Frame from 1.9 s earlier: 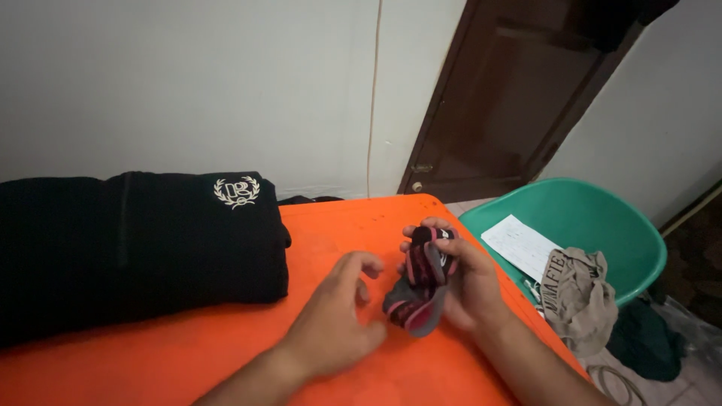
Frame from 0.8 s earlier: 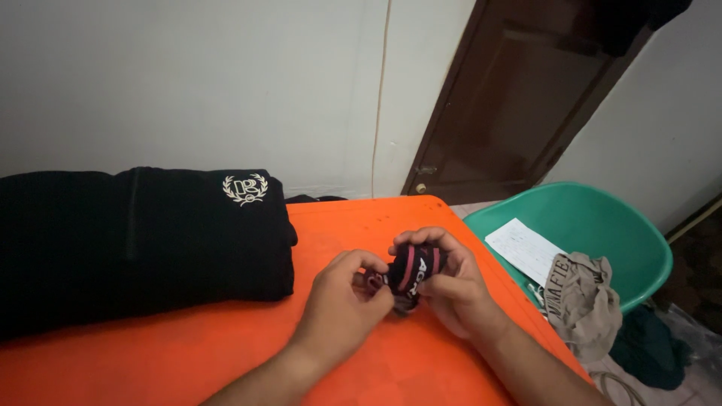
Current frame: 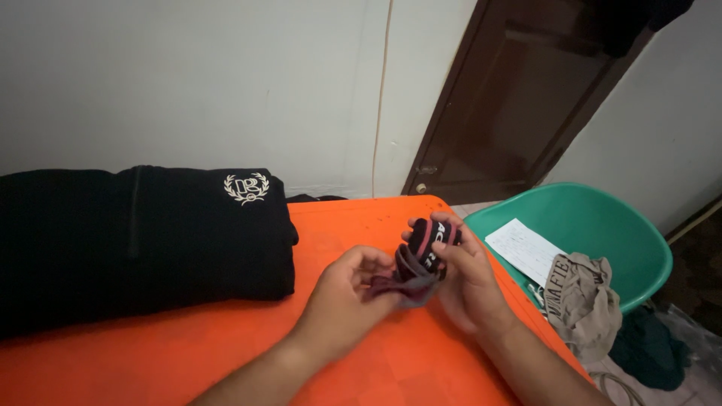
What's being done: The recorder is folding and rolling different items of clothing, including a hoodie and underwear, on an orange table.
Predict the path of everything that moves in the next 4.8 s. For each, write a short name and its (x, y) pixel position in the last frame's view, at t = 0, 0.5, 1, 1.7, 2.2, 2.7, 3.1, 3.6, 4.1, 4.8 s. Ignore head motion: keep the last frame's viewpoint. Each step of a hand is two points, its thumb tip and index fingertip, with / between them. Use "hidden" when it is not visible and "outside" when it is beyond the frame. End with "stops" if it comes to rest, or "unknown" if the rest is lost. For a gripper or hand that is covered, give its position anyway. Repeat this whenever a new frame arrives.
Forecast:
dark gray and pink underwear: (415, 265) (384, 272) (401, 274) (393, 282) (394, 286) (426, 279) (428, 274) (444, 265) (408, 281) (382, 261)
left hand: (399, 296)/(392, 266) (354, 266)/(361, 255) (375, 282)/(378, 263) (375, 242)/(364, 230) (385, 251)/(380, 244) (404, 261)/(389, 246) (401, 279)/(399, 274) (423, 288)/(415, 285) (370, 270)/(375, 277) (383, 275)/(378, 251)
right hand: (439, 244)/(434, 217) (417, 254)/(401, 240) (402, 277)/(398, 250) (419, 264)/(381, 249) (413, 260)/(395, 255) (446, 245)/(419, 248) (449, 243)/(422, 245) (467, 238)/(447, 238) (440, 247)/(425, 255) (457, 249)/(460, 245)

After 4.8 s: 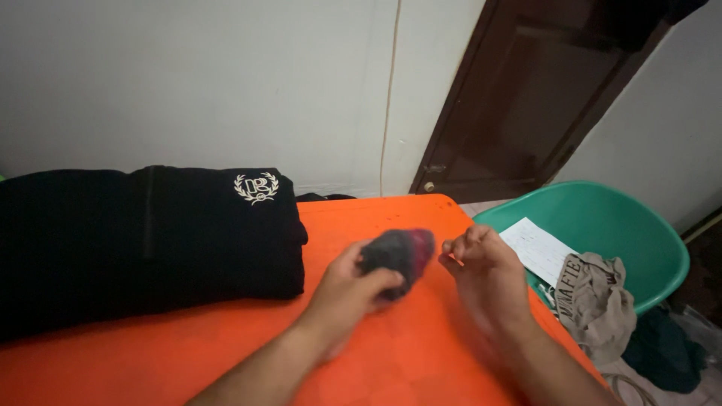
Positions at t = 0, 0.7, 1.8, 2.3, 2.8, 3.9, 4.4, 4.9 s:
dark gray and pink underwear: (395, 259) (392, 273) (329, 227) (339, 213) (46, 143) hidden hidden hidden
beige boxer briefs: (593, 303) (593, 303) (593, 303) (593, 303) (593, 303) (593, 303) (603, 291) (588, 312)
left hand: (396, 274)/(390, 250) (380, 248)/(376, 250) (404, 310)/(398, 313) (402, 312)/(397, 315) (352, 238)/(359, 231) (330, 234)/(338, 237) (349, 243)/(339, 238) (353, 246)/(352, 246)
right hand: (471, 248)/(474, 244) (388, 295)/(390, 244) (356, 223)/(348, 208) (359, 214)/(360, 201) (85, 134)/(120, 139) (383, 176)/(380, 174) (558, 327)/(564, 323) (608, 244)/(617, 253)

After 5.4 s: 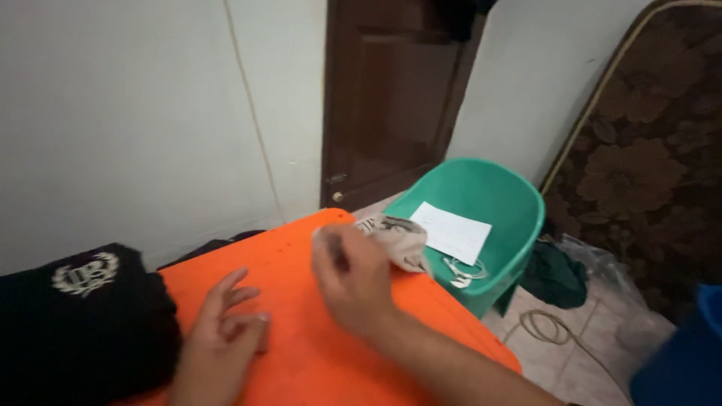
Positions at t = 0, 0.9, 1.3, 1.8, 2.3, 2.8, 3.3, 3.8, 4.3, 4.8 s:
beige boxer briefs: (389, 242) (256, 339) (240, 350) (211, 373) stops
left hand: (262, 313)/(244, 275) (258, 317)/(265, 332) (228, 303)/(228, 320) (205, 290)/(216, 318) stops
right hand: (316, 244)/(321, 242) (299, 261)/(290, 265) (313, 256)/(310, 265) (317, 249)/(317, 265) (314, 248)/(316, 266) stops

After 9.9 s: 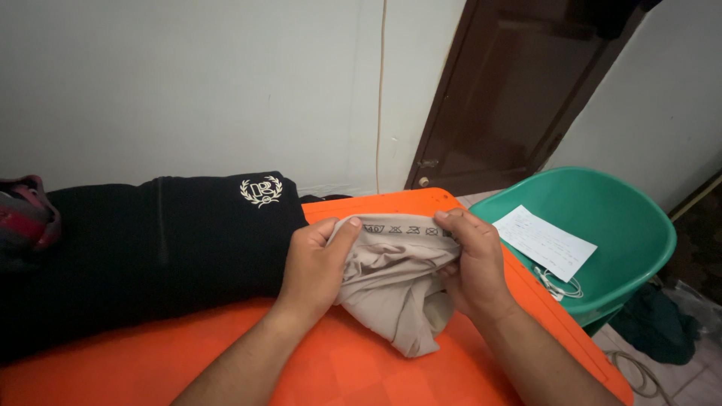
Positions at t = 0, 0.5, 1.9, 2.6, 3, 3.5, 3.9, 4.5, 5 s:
beige boxer briefs: (396, 283) (396, 282) (397, 282) (371, 276) (409, 233) (357, 236) (399, 237) (471, 141) (436, 266)
left hand: (355, 221)/(358, 249) (355, 221)/(360, 248) (356, 220)/(357, 250) (329, 171)/(315, 212) (369, 269)/(344, 263) (309, 226)/(323, 199) (281, 217)/(286, 216) (391, 172)/(383, 127) (376, 256)/(355, 265)
right hand: (444, 213)/(443, 232) (445, 214)/(445, 233) (444, 213)/(446, 233) (434, 275)/(434, 280) (536, 159)/(528, 143) (511, 333)/(495, 320) (520, 267)/(491, 229) (594, 174)/(593, 169) (547, 386)/(523, 367)

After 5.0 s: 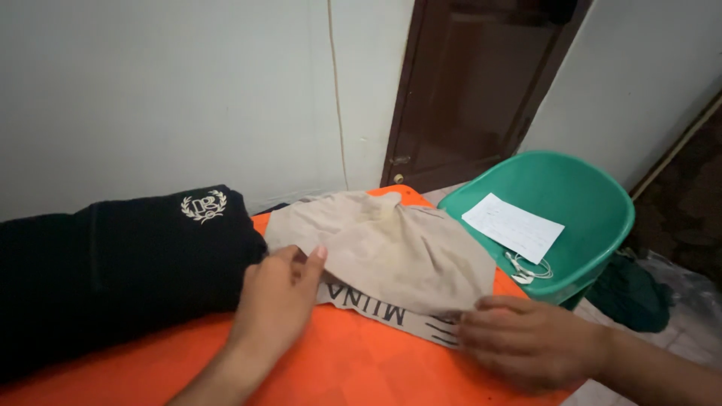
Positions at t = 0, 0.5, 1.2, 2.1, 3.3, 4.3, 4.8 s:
beige boxer briefs: (384, 259) (382, 257) (427, 280) (386, 280) (406, 281) (368, 279) (362, 278)
left hand: (322, 256)/(306, 267) (464, 342)/(471, 290) (454, 352)/(460, 339) (326, 267)/(338, 279) (402, 316)/(381, 272) (316, 288)/(311, 258) (336, 325)/(347, 303)
right hand: (495, 363)/(471, 348) (476, 249)/(468, 252) (592, 182)/(592, 170) (403, 223)/(409, 211) (438, 218)/(443, 226) (388, 210)/(392, 196) (359, 291)/(351, 241)

